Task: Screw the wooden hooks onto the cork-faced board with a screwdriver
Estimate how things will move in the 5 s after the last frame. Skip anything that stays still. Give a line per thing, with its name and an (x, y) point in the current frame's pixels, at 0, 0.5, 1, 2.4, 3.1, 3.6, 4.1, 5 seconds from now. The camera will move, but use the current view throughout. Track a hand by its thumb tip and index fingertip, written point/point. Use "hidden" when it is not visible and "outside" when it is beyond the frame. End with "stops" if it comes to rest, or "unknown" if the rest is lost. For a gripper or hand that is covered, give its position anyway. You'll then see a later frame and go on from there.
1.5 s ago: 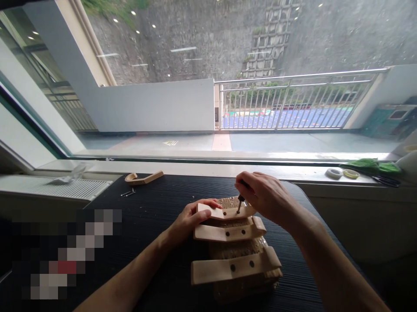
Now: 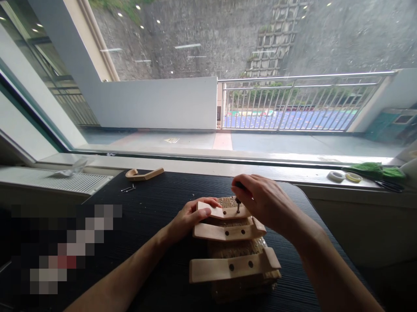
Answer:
right hand: (236, 187)/(235, 190) (235, 192)/(233, 197) (241, 182)/(242, 186) (242, 182)/(244, 185) (243, 182)/(245, 187) (234, 193)/(235, 198) (238, 187)/(235, 189) (238, 194)/(234, 192)

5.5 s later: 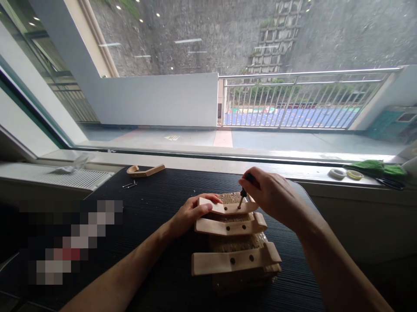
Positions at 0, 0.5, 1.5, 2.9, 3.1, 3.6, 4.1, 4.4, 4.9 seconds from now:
black-handled screwdriver: (244, 191) (241, 195) (239, 197) (239, 203) (237, 206) (236, 203) (238, 208) (237, 205) (233, 210)
cork-faced board with wooden hooks: (238, 240) (238, 240) (228, 245) (220, 249) (221, 252) (220, 250) (222, 251) stops
left hand: (212, 206)/(221, 204) (212, 206)/(221, 203) (206, 204)/(215, 202) (204, 200)/(213, 204) stops
right hand: (242, 181)/(245, 186) (239, 189)/(241, 193) (236, 185)/(241, 192) (240, 200)/(243, 208) (236, 201)/(242, 205) (235, 202)/(241, 205) (241, 204)/(249, 211) (237, 194)/(245, 201) (233, 199)/(240, 207)

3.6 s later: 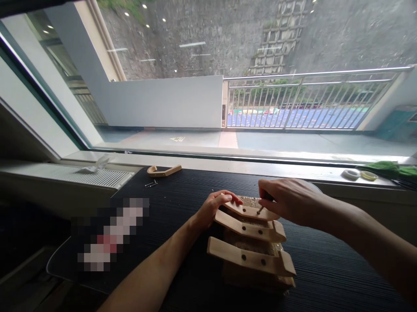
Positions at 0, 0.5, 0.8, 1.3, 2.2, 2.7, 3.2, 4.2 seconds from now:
right hand: (263, 198)/(269, 202) (271, 200)/(279, 207) (264, 191)/(273, 198) (263, 195)/(270, 203) (264, 197)/(272, 206) (259, 188)/(266, 195) (262, 193)/(271, 200) (264, 191)/(272, 198)

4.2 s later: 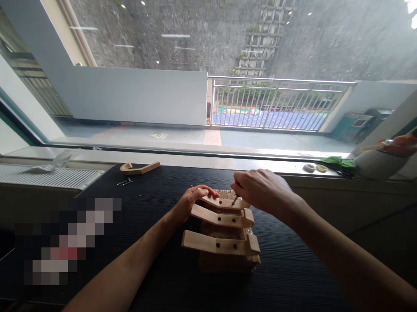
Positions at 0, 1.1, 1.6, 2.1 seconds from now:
black-handled screwdriver: (237, 194) (238, 196) (243, 195) (249, 201)
left hand: (208, 192)/(215, 196) (210, 192)/(217, 196) (202, 181)/(212, 187) (208, 204)/(211, 195)
right hand: (234, 183)/(242, 188) (237, 187)/(243, 192) (244, 189)/(246, 193) (261, 206)/(254, 199)

